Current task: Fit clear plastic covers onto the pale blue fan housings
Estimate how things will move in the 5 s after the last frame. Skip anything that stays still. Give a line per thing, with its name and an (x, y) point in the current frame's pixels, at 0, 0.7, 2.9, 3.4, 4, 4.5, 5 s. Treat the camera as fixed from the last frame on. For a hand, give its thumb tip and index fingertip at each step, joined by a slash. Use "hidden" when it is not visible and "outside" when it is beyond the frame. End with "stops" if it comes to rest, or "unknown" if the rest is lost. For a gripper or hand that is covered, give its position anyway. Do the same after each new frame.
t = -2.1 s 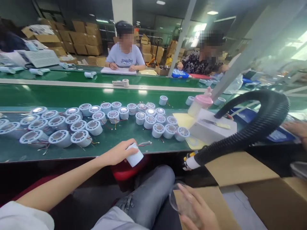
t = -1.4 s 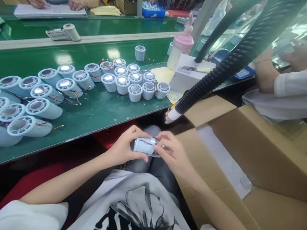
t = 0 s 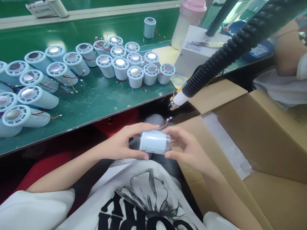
pale blue fan housing: (121, 68) (121, 68) hidden (117, 66) (126, 97) (123, 120) (132, 144)
clear plastic cover: hidden hidden hidden hidden (217, 139) (149, 126) (147, 130)
right hand: (163, 154)/(162, 133) (166, 138)/(162, 137) unknown

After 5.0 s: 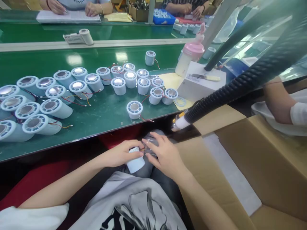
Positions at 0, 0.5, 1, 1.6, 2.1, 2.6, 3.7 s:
pale blue fan housing: (135, 160) (145, 151) (148, 153) (150, 158) (151, 159) (153, 161) (155, 161)
clear plastic cover: (151, 147) (156, 153) (155, 155) (157, 159) stops
left hand: (144, 151)/(143, 152) (147, 166)/(151, 142) (148, 166)/(154, 141) (145, 176)/(157, 144) (144, 178)/(158, 146) (143, 180)/(159, 148) (145, 176)/(158, 143)
right hand: (149, 153)/(144, 143) (161, 149)/(160, 157) (157, 168)/(156, 151) (159, 171)/(160, 150) (163, 160)/(160, 150) (167, 147)/(159, 161) (162, 173)/(157, 152)

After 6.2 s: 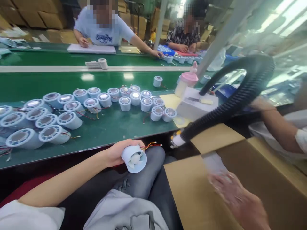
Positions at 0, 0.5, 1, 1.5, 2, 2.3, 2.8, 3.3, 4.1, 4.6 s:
pale blue fan housing: (134, 158) (146, 175) (152, 168) (155, 171) (154, 177) (156, 180) (157, 180) (156, 181) (156, 178) (158, 178)
clear plastic cover: (225, 190) (163, 164) (162, 171) (161, 174) (159, 179) (161, 182) (161, 182) (161, 183) (160, 180) (160, 178)
left hand: (139, 143)/(142, 152) (153, 168)/(155, 170) (155, 186)/(159, 160) (154, 180)/(160, 160) (149, 196)/(162, 164) (148, 199)/(162, 165) (147, 199)/(163, 166) (145, 199)/(162, 167) (148, 194)/(160, 165) (147, 197)/(160, 160)
right hand: (227, 185)/(215, 176) (164, 174)/(157, 161) (164, 169)/(165, 178) (162, 187)/(162, 172) (163, 190)/(163, 175) (166, 188)/(165, 173) (168, 176)/(165, 171) (167, 169)/(165, 176) (170, 165)/(156, 181) (162, 192)/(162, 165)

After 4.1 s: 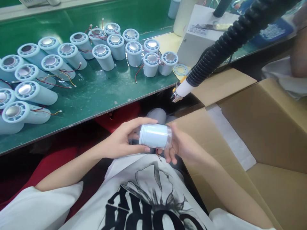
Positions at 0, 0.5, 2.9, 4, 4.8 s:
pale blue fan housing: (103, 56) (103, 56) (125, 121) (152, 126) (153, 133)
clear plastic cover: hidden hidden (217, 133) (159, 127) (160, 134)
left hand: (148, 151)/(157, 123) (146, 154)/(157, 118) (127, 103)/(133, 112) (154, 138)/(156, 116) (150, 149)/(160, 118)
right hand: (169, 121)/(155, 138) (162, 147)/(160, 122) (219, 134)/(201, 138) (164, 132)/(164, 128) (164, 143)/(163, 125)

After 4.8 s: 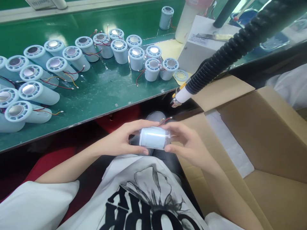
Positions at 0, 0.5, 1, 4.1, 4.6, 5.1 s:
left hand: (149, 153)/(160, 123) (146, 155)/(159, 124) (146, 157)/(160, 127) outside (38, 88)/(24, 79) (57, 79)/(52, 61)
right hand: (162, 148)/(162, 130) (163, 136)/(162, 130) (165, 127)/(161, 136) unknown

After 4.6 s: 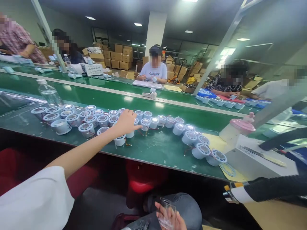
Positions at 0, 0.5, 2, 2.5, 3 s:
pale blue fan housing: (145, 124) (148, 122) (184, 210) (186, 219) (187, 223)
clear plastic cover: hidden outside (198, 217) (196, 224) (197, 227)
left hand: (140, 126)/(137, 120) (150, 126)/(153, 119) outside/(193, 199) outside/(197, 201) outside/(198, 205)

